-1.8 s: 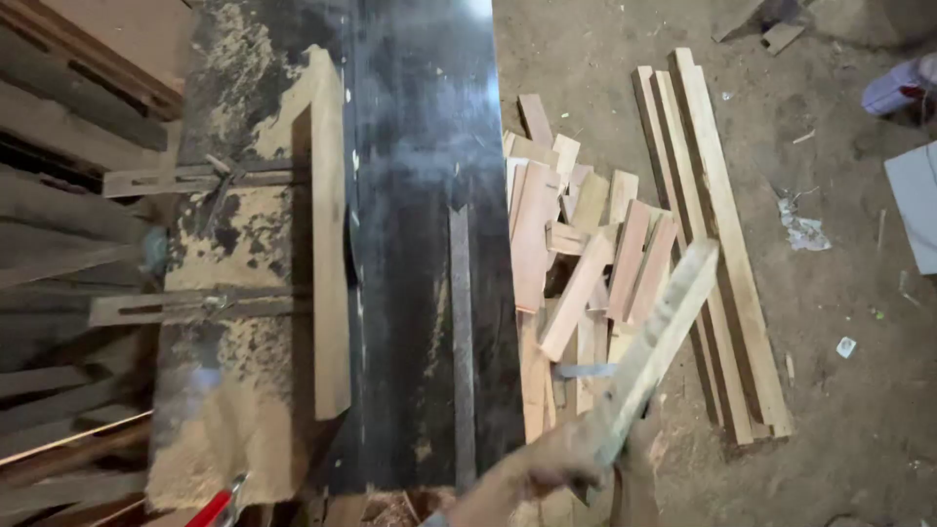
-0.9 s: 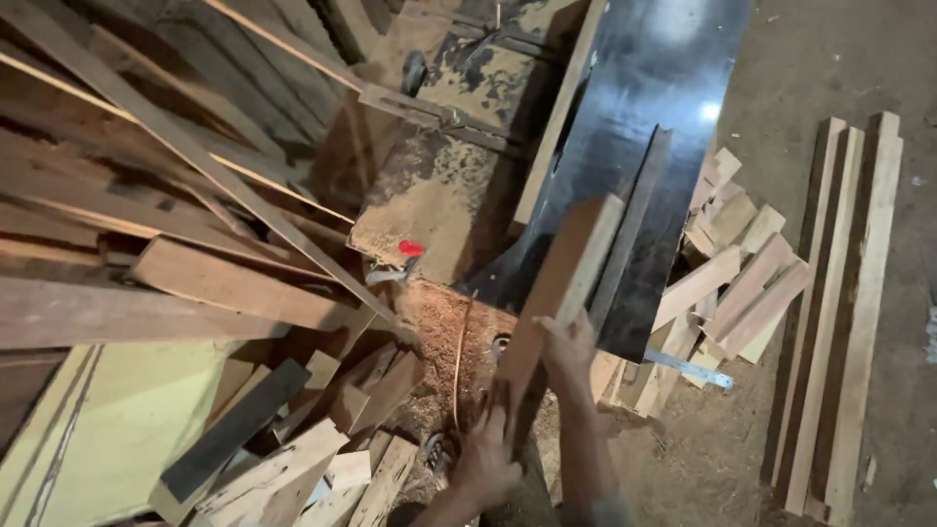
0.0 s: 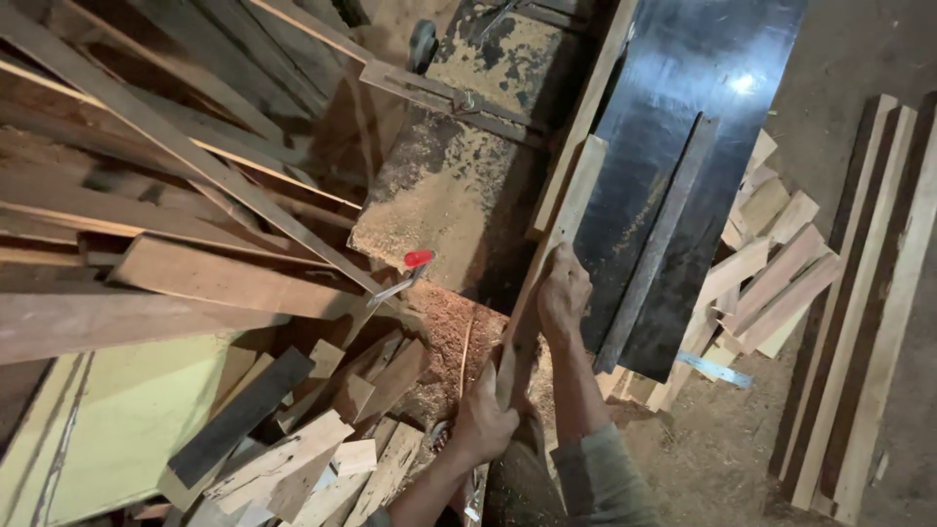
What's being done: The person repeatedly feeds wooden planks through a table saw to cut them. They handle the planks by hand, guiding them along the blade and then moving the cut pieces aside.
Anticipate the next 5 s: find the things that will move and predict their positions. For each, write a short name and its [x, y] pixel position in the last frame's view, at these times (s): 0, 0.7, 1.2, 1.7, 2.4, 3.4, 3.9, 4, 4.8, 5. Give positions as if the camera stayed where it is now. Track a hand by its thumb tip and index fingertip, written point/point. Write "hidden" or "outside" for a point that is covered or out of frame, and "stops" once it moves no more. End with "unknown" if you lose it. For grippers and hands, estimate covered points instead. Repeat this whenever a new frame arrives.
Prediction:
wooden plank: [550, 271] [563, 235] [571, 214] [575, 203] [576, 186] [582, 169] [589, 151] [589, 147] [598, 124] [603, 122]
left hand: [512, 407]/[497, 351] [517, 378]/[515, 342] [531, 359]/[514, 306] [530, 360]/[525, 290] [520, 335]/[538, 302] [529, 317]/[538, 292] [531, 308]/[543, 277] [529, 299]/[544, 274] [537, 276]/[553, 254] [538, 272]/[554, 248]
right hand: [568, 247]/[553, 256] [577, 216]/[569, 214] [589, 199]/[579, 231] [587, 198]/[574, 208] [592, 171]/[580, 187] [565, 192]/[568, 208] [566, 183]/[565, 200] [565, 180]/[566, 197] [576, 167]/[573, 184] [579, 158]/[573, 176]

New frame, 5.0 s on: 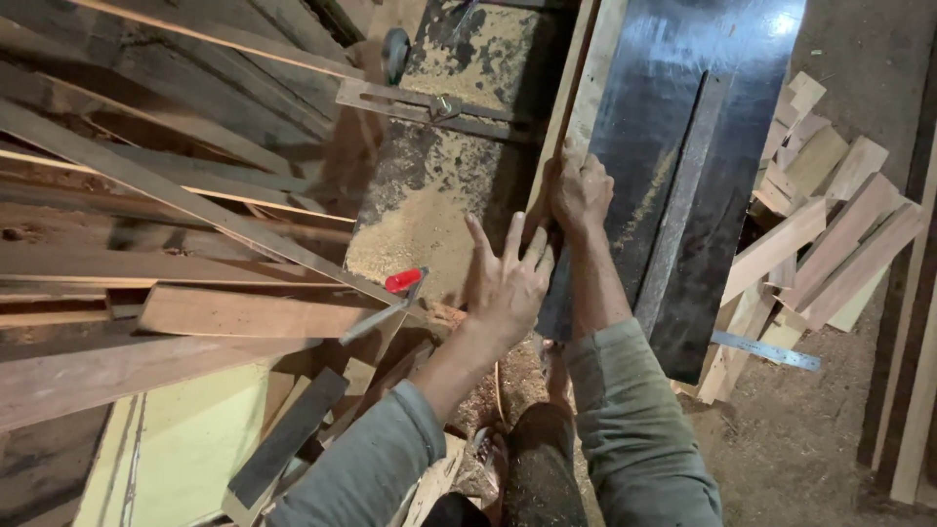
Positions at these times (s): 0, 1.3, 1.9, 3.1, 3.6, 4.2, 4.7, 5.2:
wooden plank: [586, 102] [591, 93] [588, 91] [592, 73] [595, 61] [598, 55] [601, 47] [602, 38]
left hand: [532, 276]/[549, 248] [529, 252]/[539, 241] [539, 243]/[534, 184] [536, 176]/[543, 152] [508, 122]/[547, 119] [516, 131]/[548, 123] [524, 133]/[543, 125] [528, 135]/[545, 127]
right hand: [566, 146]/[568, 165] [547, 137]/[617, 115] [560, 121]/[619, 107] [569, 139]/[602, 95] [560, 117]/[601, 80] [571, 103]/[608, 66] [573, 96]/[611, 56] [578, 85]/[615, 47]

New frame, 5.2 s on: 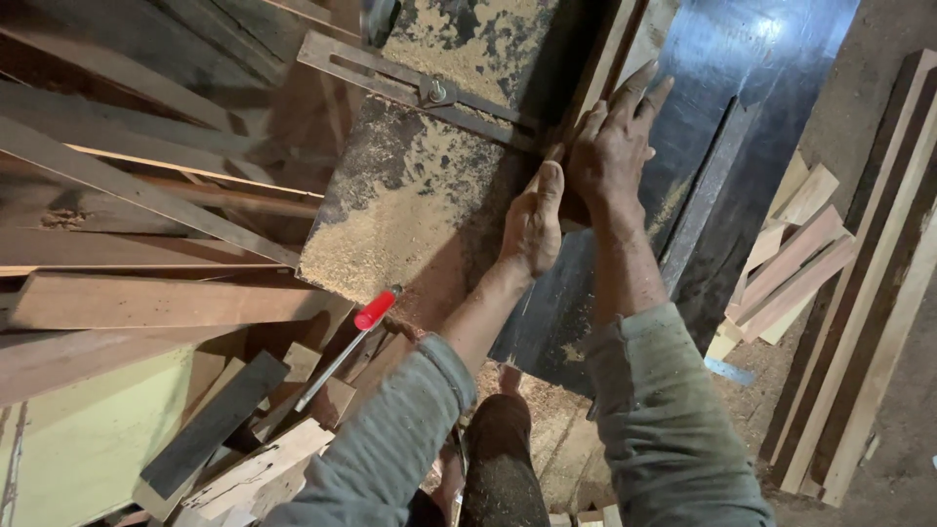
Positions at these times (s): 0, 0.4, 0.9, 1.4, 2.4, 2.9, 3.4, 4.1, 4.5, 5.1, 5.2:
wooden plank: [643, 50] [645, 37] [650, 29] [654, 23] outside outside outside outside outside outside outside
left hand: [551, 166]/[562, 148] [556, 167]/[559, 146] [564, 173]/[559, 147] [557, 169]/[561, 147] [561, 172]/[559, 149] [565, 170]/[559, 148] [568, 173]/[560, 144] stops
right hand: [604, 101]/[655, 64] [607, 90]/[658, 53] [612, 80]/[663, 43] [616, 66]/[666, 30] [624, 45]/[677, 9] [626, 36]/outside [628, 25]/outside [636, 12]/outside [638, 6]/outside outside outside

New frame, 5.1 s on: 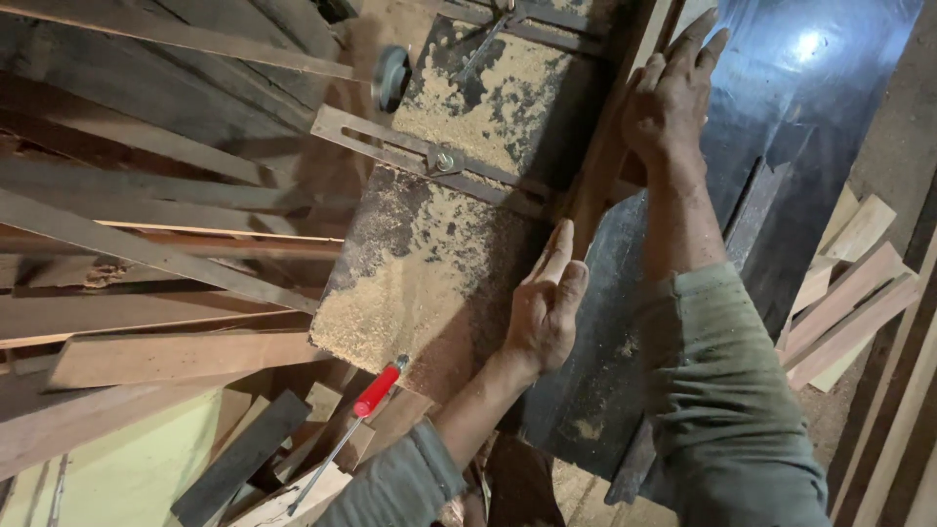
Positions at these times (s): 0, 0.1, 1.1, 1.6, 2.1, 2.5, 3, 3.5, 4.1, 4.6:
wooden plank: [694, 15] [695, 9] outside outside [894, 461] [651, 523] [559, 479] [523, 445] [543, 401] [564, 350]
left hand: [574, 266]/[567, 225] [576, 268]/[568, 224] [591, 256]/[576, 222] [584, 265]/[574, 237] outside outside/[580, 517] outside/[507, 487] outside outside/[493, 474] [532, 500]/[519, 457]
right hand: [660, 57]/[716, 10] [662, 50]/[718, 7] outside outside [721, 229]/[707, 245] outside [558, 497]/[572, 502] [522, 436]/[527, 430] [561, 382]/[549, 416] [579, 332]/[595, 309]

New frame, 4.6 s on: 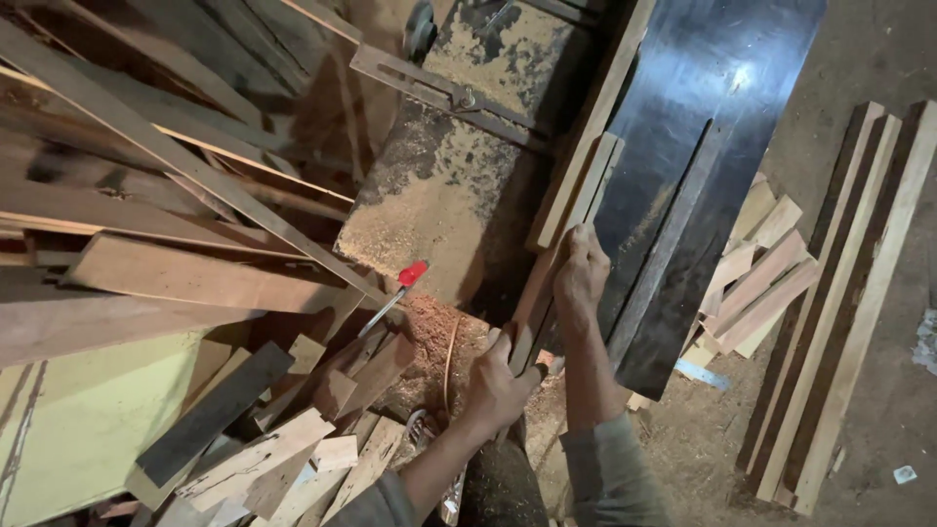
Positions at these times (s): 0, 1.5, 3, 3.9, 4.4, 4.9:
wooden plank: [565, 249] [584, 205] [594, 160] [601, 144] [606, 134] [610, 125]
left hand: [537, 367]/[523, 342] [499, 380]/[541, 338] [526, 336]/[543, 298] [530, 310]/[544, 276] [535, 297]/[551, 264] [543, 283]/[556, 249]
right hand: [580, 230]/[587, 224] [597, 182]/[581, 179] [576, 201]/[574, 200] [585, 182]/[573, 184] [591, 169]/[576, 175] [596, 157]/[581, 163]

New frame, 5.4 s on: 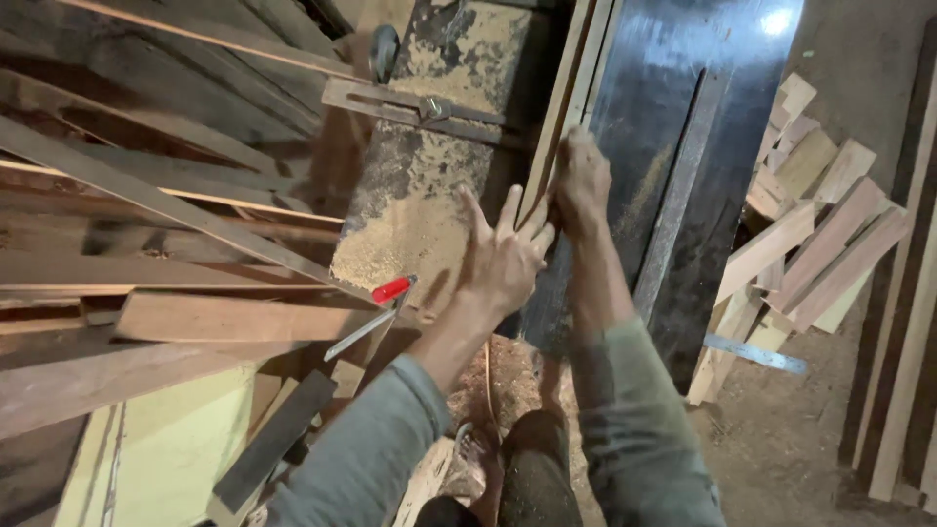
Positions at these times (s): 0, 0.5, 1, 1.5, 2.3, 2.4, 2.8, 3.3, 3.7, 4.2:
wooden plank: [578, 100] [582, 92] [578, 84] [583, 84] [589, 72] [589, 68] [595, 54] [598, 45] [600, 44] [604, 28]
left hand: [537, 261]/[545, 233] [524, 243]/[551, 208] [529, 237]/[544, 163] [522, 220]/[551, 191] [535, 195]/[559, 169] [538, 192]/[561, 167] [541, 176]/[564, 154] [549, 163]/[563, 122] [544, 143]/[540, 128] [542, 149]/[545, 125]
right hand: [568, 136]/[561, 145] [565, 174]/[560, 178] [567, 160]/[556, 174] [558, 153]/[562, 173] [581, 129]/[571, 145] [575, 127]/[573, 145] [593, 111]/[576, 127] [595, 92]/[579, 112] [600, 95]/[584, 110] [606, 65]/[603, 105]

